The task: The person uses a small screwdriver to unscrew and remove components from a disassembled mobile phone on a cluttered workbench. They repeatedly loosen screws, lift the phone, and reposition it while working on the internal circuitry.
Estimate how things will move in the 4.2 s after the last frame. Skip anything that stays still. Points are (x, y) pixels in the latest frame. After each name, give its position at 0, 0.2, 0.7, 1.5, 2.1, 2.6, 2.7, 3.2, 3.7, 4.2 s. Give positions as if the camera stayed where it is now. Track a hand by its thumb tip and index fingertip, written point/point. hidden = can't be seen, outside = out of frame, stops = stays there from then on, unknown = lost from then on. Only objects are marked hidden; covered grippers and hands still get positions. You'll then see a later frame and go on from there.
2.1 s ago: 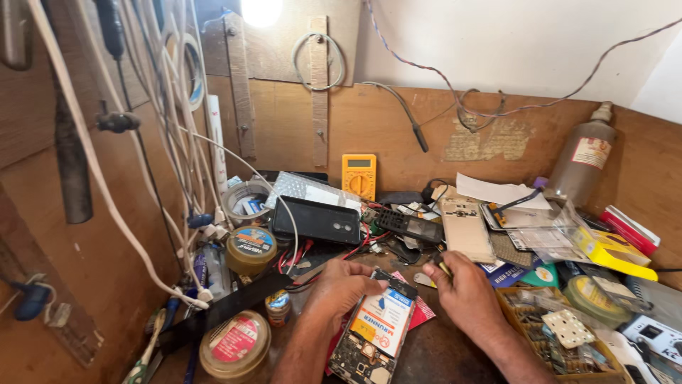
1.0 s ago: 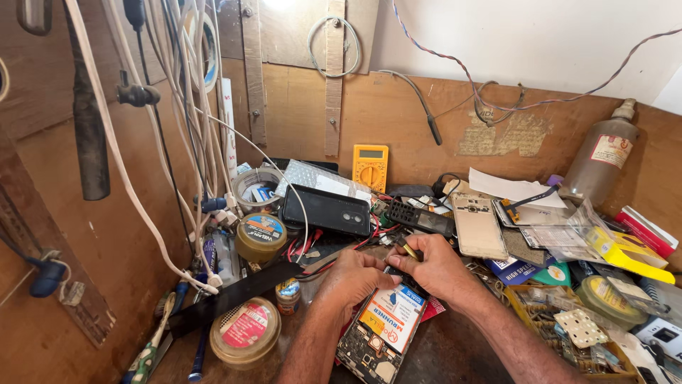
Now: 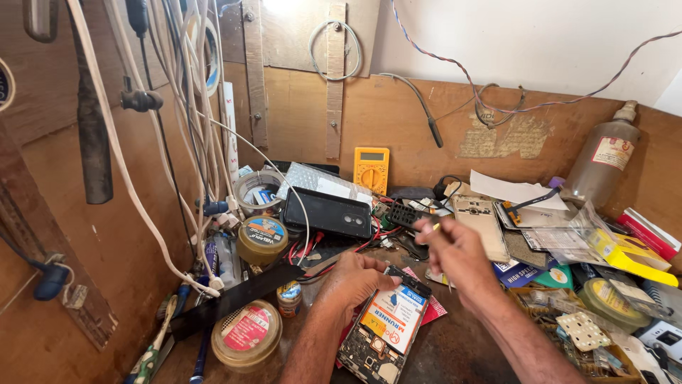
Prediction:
small yellow screwdriver: (438, 233) (448, 210) (447, 226) (421, 245) (420, 246) (418, 246) (418, 247) (410, 241) (401, 239) (397, 247)
right hand: (425, 229)/(417, 228) (446, 214)/(440, 209) (441, 227)/(453, 205) (418, 250)/(435, 213) (417, 251)/(432, 215) (415, 251)/(430, 215) (412, 250)/(427, 215) (400, 244)/(414, 214) (403, 238)/(412, 218) (394, 240)/(422, 232)

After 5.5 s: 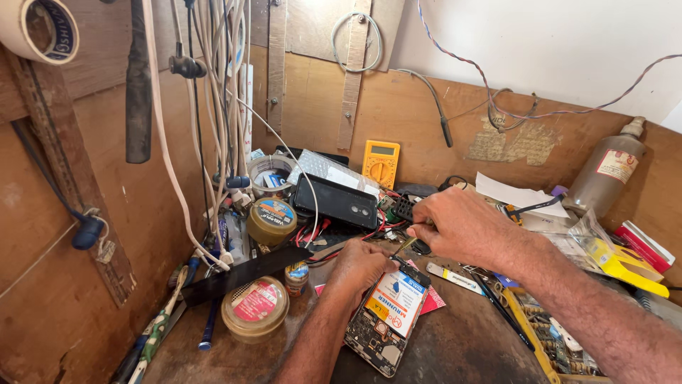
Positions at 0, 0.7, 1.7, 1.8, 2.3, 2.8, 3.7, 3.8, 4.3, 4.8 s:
small yellow screwdriver: (408, 241) (410, 239) (412, 227) (412, 227) (414, 228) (410, 233) (410, 238) (406, 240) (408, 236) (403, 242)
right hand: (413, 234)/(422, 233) (407, 232)/(429, 228) (404, 224)/(415, 215) (403, 227)/(419, 218) (405, 228)/(422, 215) (409, 236)/(419, 221) (415, 239)/(417, 225) (414, 238)/(418, 225) (411, 244)/(414, 226) (410, 239)/(427, 230)

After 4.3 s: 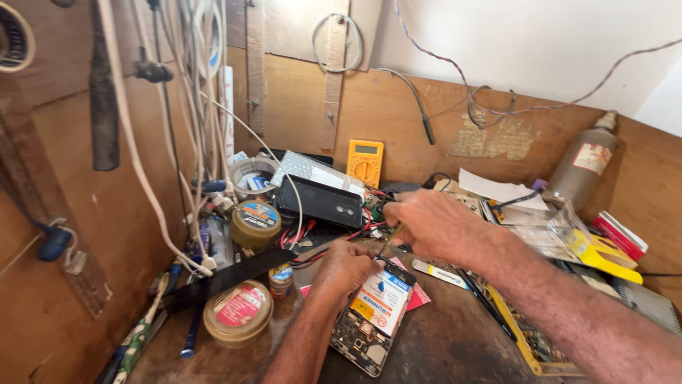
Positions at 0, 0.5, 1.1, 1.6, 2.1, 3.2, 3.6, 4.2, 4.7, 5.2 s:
small yellow screwdriver: (391, 236) (387, 243) hidden hidden (389, 251) (385, 251) (384, 251) (386, 253) (418, 254) (449, 255)
right hand: (394, 244)/(396, 226) (393, 239)/(410, 230) (400, 233)/(404, 220) (399, 230)/(400, 223) (396, 249)/(402, 232) (397, 231)/(402, 225) (400, 247)/(403, 233) (403, 238)/(408, 225) (404, 250)/(423, 244) (451, 268)/(453, 264)

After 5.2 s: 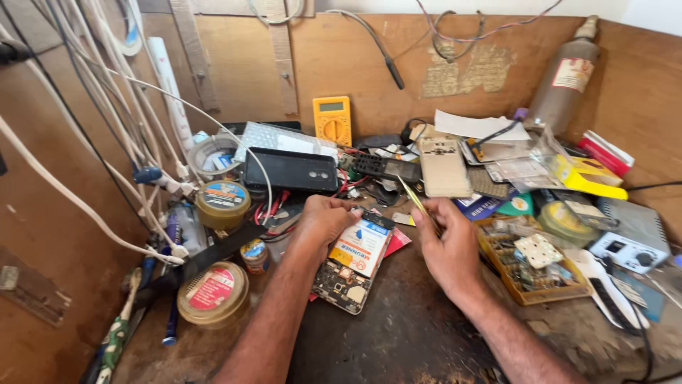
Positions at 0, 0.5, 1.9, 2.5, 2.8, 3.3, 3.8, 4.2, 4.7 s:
opened mobile phone with battery: (353, 258) (349, 261) (346, 263) (347, 262) (348, 262) (348, 263) (346, 262) (354, 257) (347, 218)
small yellow screwdriver: (415, 198) (469, 186) (481, 190) (433, 204) (427, 204) (416, 202) (416, 193) (407, 195) (405, 202)
white and yellow glue tube: (404, 219) (404, 219) (456, 198) (460, 204) stops
left hand: (361, 212)/(364, 211) (358, 215)/(365, 214) (353, 217)/(354, 213) (357, 223)/(354, 214) (356, 223)/(354, 213) (348, 219)/(349, 212) (347, 215)/(352, 210) (339, 208)/(343, 202) (311, 188)/(303, 178)
right hand: (417, 211)/(420, 207) (462, 203)/(464, 202) (464, 202)/(479, 196) (422, 214)/(426, 213) (414, 218)/(427, 217) (417, 218)/(433, 221) (404, 198)/(411, 211) (390, 201)/(386, 210) (391, 214)/(382, 221)

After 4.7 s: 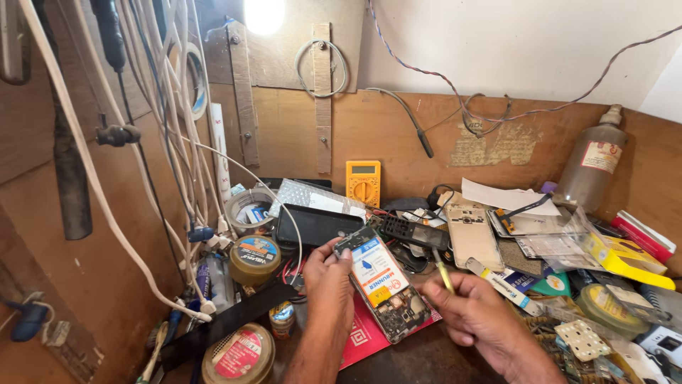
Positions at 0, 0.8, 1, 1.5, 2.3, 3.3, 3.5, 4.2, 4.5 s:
opened mobile phone with battery: (380, 283) (396, 287) (398, 289) (399, 290) (400, 297) (407, 319) stops
small yellow screwdriver: (444, 275) (457, 279) (459, 279) (458, 279) (456, 280) (399, 243) (397, 245) stops
left hand: (347, 250)/(339, 238) (327, 243)/(360, 244) (328, 243)/(363, 247) (328, 244)/(362, 247) (363, 258)/(364, 249) (379, 271)/(381, 264) stops
right hand: (430, 286)/(419, 292) (439, 285)/(435, 293) (440, 284)/(436, 292) (441, 284)/(436, 293) (437, 285)/(435, 297) (382, 255)/(382, 258) (379, 258)/(380, 260) (380, 262)/(382, 264) (381, 263)/(382, 264)

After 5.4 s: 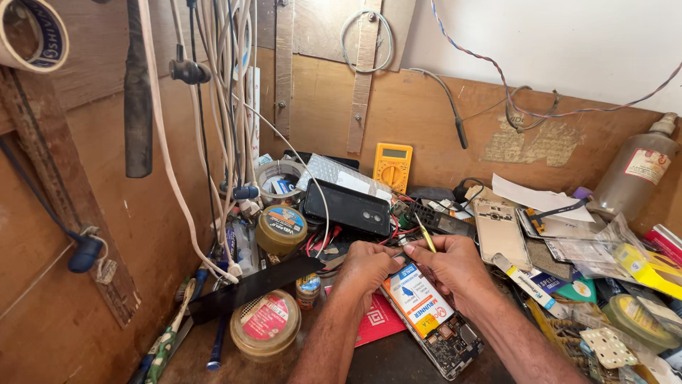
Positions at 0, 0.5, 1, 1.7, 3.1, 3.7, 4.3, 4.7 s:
small yellow screwdriver: (427, 238) (466, 252) (489, 222) (445, 212) (436, 227) (434, 228) (429, 222) (424, 224)
right hand: (407, 248)/(410, 253) (460, 224)/(446, 235) (493, 226)/(499, 223) (445, 211)/(446, 203) (432, 233)/(455, 193) (431, 234)/(452, 195) (422, 223)/(440, 207) (417, 218)/(431, 206)

